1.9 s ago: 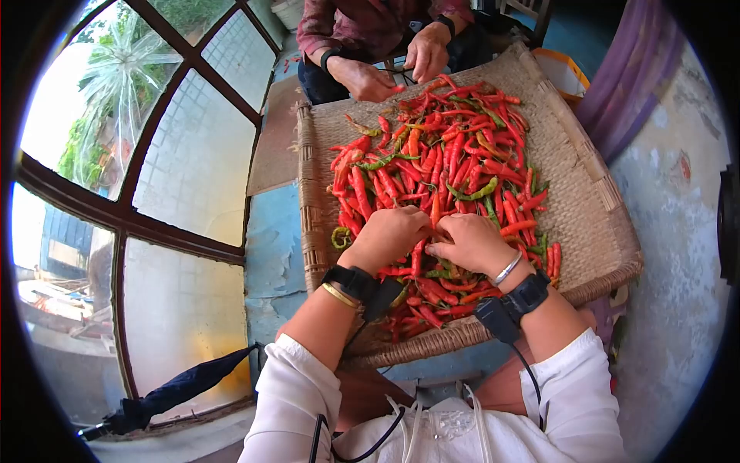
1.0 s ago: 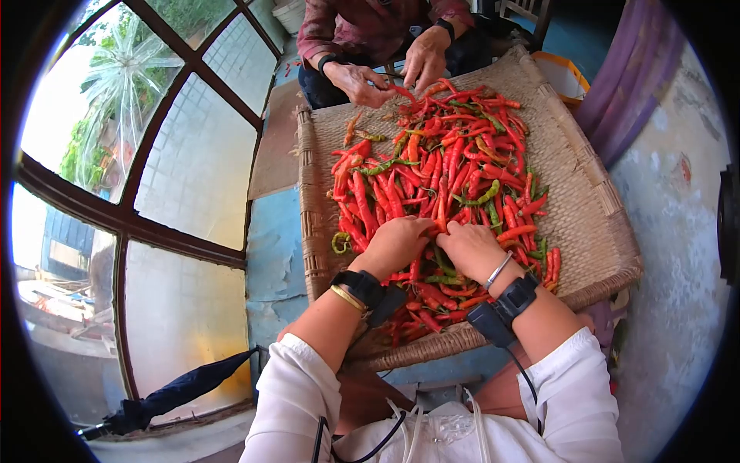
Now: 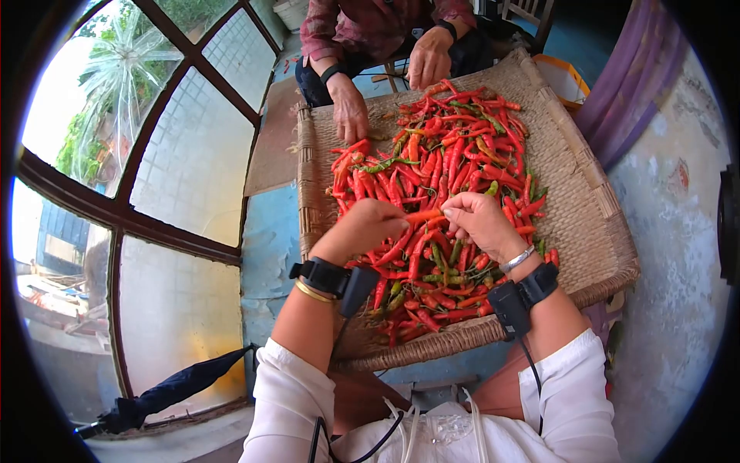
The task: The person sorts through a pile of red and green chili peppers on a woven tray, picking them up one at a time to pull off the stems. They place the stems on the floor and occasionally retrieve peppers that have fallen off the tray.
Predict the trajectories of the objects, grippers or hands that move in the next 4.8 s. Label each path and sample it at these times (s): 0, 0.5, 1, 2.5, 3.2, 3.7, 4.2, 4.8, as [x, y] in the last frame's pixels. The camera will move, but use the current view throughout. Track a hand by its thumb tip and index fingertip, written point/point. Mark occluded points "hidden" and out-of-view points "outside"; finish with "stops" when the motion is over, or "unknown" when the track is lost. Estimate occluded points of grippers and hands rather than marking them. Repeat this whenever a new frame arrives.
orange chili pepper: hidden hidden hidden hidden hidden hidden [458, 246] [420, 193]
left hand: [403, 227]/[402, 226] [404, 215]/[389, 198] [443, 244]/[434, 237] [442, 240]/[436, 235] [434, 248]/[438, 236] [423, 272]/[430, 267] [443, 244]/[446, 237] [402, 194]/[412, 202]
right hand: [446, 211]/[442, 216] [440, 220]/[438, 224] [447, 205]/[451, 215] [446, 209]/[443, 212] [444, 272]/[440, 252] [446, 295]/[446, 280] [450, 236]/[444, 235] [469, 185]/[464, 189]

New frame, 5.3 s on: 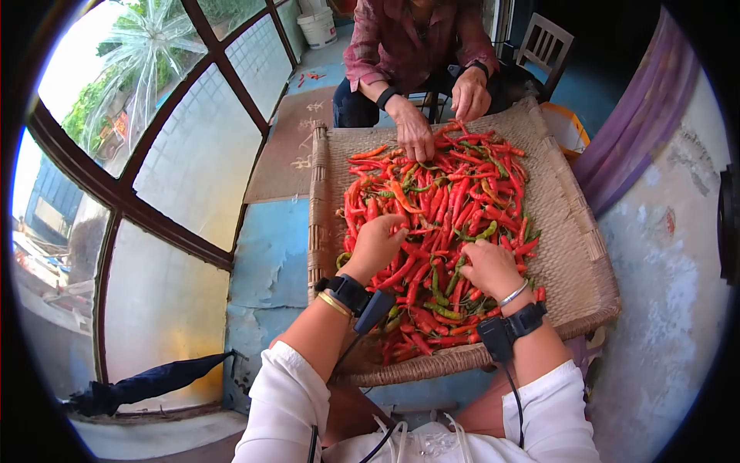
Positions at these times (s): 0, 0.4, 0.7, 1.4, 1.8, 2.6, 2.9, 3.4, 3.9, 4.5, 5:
green chili pepper: [453, 279] [453, 279] [444, 284] [456, 253] hidden hidden hidden hidden hidden hidden hidden
red chili pepper: hidden hidden hidden hidden hidden hidden hidden hidden [434, 342] [423, 221] hidden
left hand: [405, 227]/[402, 214] [426, 281]/[425, 270] [433, 287]/[437, 276] [453, 278]/[454, 280] [400, 210]/[402, 205] [426, 273]/[418, 267] [418, 290]/[408, 281] [400, 347]/[397, 331] [413, 348]/[420, 324] [408, 344]/[399, 339] [399, 333]/[400, 326]
right hand: [467, 270]/[473, 258] [471, 284]/[469, 279] [451, 282]/[458, 273] [458, 242]/[456, 241] [477, 227]/[473, 229] [474, 291]/[471, 284] [480, 301]/[479, 295] [471, 326]/[475, 319] [456, 350]/[461, 340] [453, 231]/[449, 218] [409, 337]/[410, 320]

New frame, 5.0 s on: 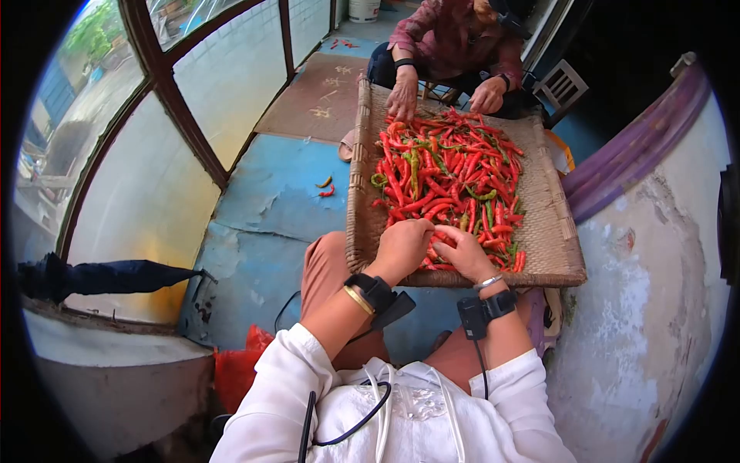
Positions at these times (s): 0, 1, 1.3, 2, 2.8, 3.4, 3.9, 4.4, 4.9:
yellow-green chili pepper: hidden hidden hidden hidden [449, 220] [453, 204] [463, 170] hidden hidden
left hand: [430, 234]/[429, 230] [429, 243]/[424, 239] [430, 250]/[424, 247] [441, 217]/[438, 213] [442, 218]/[442, 214] [450, 218]/[452, 215] [437, 205]/[437, 207] [432, 208]/[432, 211] [448, 217]/[449, 208]
right hand: [436, 241]/[434, 231] [488, 131]/[490, 126] [434, 236]/[433, 229] [449, 251]/[451, 243] [457, 216]/[452, 210] [470, 208]/[465, 208] [487, 172]/[480, 175] [440, 222]/[444, 218] [460, 201]/[454, 212]

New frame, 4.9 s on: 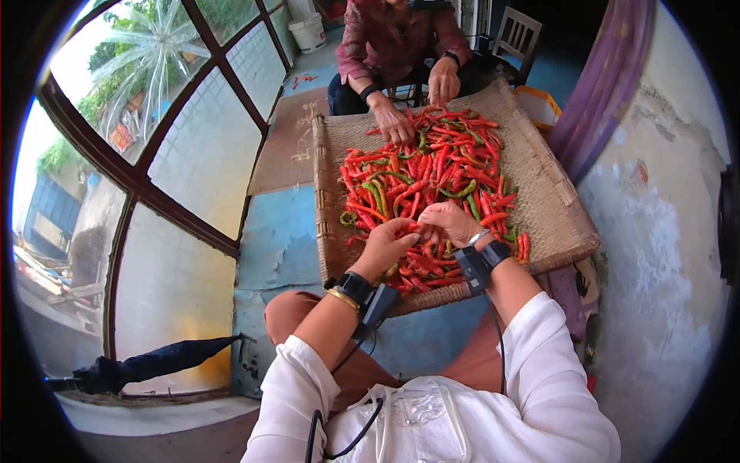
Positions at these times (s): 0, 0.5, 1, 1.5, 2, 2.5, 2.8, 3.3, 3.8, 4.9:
red chili pepper: [416, 228] [400, 142] hidden hidden hidden hidden hidden hidden hidden hidden
red chili pepper: hidden hidden hidden hidden [403, 187] [430, 161] hidden hidden hidden hidden
long curved red chili pepper: hidden hidden hidden hidden hidden hidden [400, 201] [405, 200] [400, 134] hidden
left hand: [416, 235]/[416, 225] [387, 202]/[390, 205] [374, 183]/[382, 186] [381, 173]/[386, 175] [393, 198]/[387, 182] [390, 200]/[380, 201] [390, 213]/[381, 209] [398, 209]/[397, 195] [387, 208]/[381, 211] [395, 205]/[392, 205]
right hand: [421, 216]/[420, 228] [425, 140]/[419, 148] [380, 211]/[376, 212] [432, 160]/[429, 162] [412, 193]/[418, 191] [428, 159]/[425, 159] [408, 203]/[412, 195] [414, 198]/[411, 195] [434, 142]/[429, 139] [442, 133]/[436, 129]

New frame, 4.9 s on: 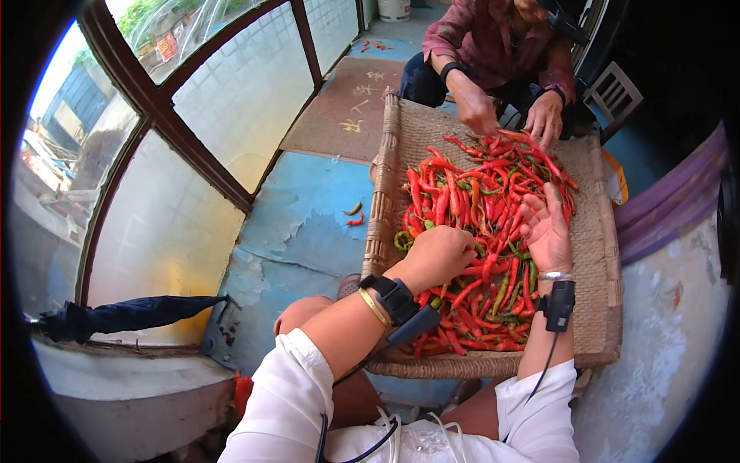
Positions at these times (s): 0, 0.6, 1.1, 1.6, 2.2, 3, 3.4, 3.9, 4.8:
dark green chili pepper: hidden hidden hidden [455, 240] [472, 245] hidden hidden hidden hidden
left hand: [471, 255]/[465, 251] [465, 269]/[459, 259] [476, 280]/[475, 273] [462, 204]/[460, 198] [462, 250]/[453, 246] [454, 275]/[456, 265] [454, 268]/[460, 258] [449, 269]/[439, 263] [452, 243]/[445, 230]
right hand: [555, 197]/[544, 184] [490, 259]/[493, 258] [497, 243]/[492, 239] [465, 252]/[470, 246] [482, 251]/[487, 243] [484, 233]/[484, 224] [463, 261]/[453, 258] [498, 241]/[489, 247] [470, 248]/[466, 247]

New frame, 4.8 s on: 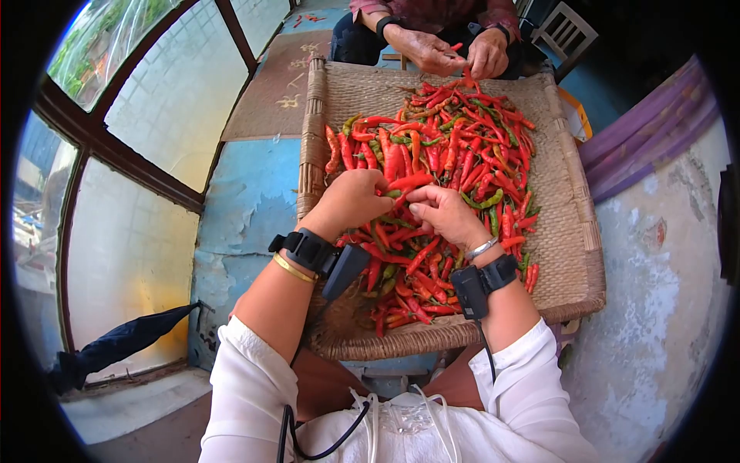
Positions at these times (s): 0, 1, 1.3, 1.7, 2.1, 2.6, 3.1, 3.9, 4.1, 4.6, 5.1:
plump red chili pepper: hidden [407, 207] [414, 205] [443, 212] [443, 246] [446, 226] stops
bright green chili pepper: hidden hidden hidden hidden hidden [495, 222] [493, 208] [478, 229] [493, 170] hidden hidden
left hand: [390, 204]/[381, 191] [394, 182]/[386, 164] [412, 221]/[408, 197] [430, 243]/[420, 228] [416, 262]/[401, 263] [436, 210]/[437, 199] [440, 253]/[447, 238] [433, 203]/[432, 187] [437, 217]/[435, 205] [434, 241]/[436, 227] [448, 251]/[451, 244]
right hand: [411, 206]/[408, 206] [422, 211]/[414, 190] [425, 206]/[423, 192] [442, 227]/[444, 204] [505, 275]/[507, 263] [497, 227]/[508, 225] [499, 219]/[500, 215] [478, 238]/[481, 244] [503, 179]/[488, 168] [468, 258]/[460, 248] [463, 269]/[463, 260]

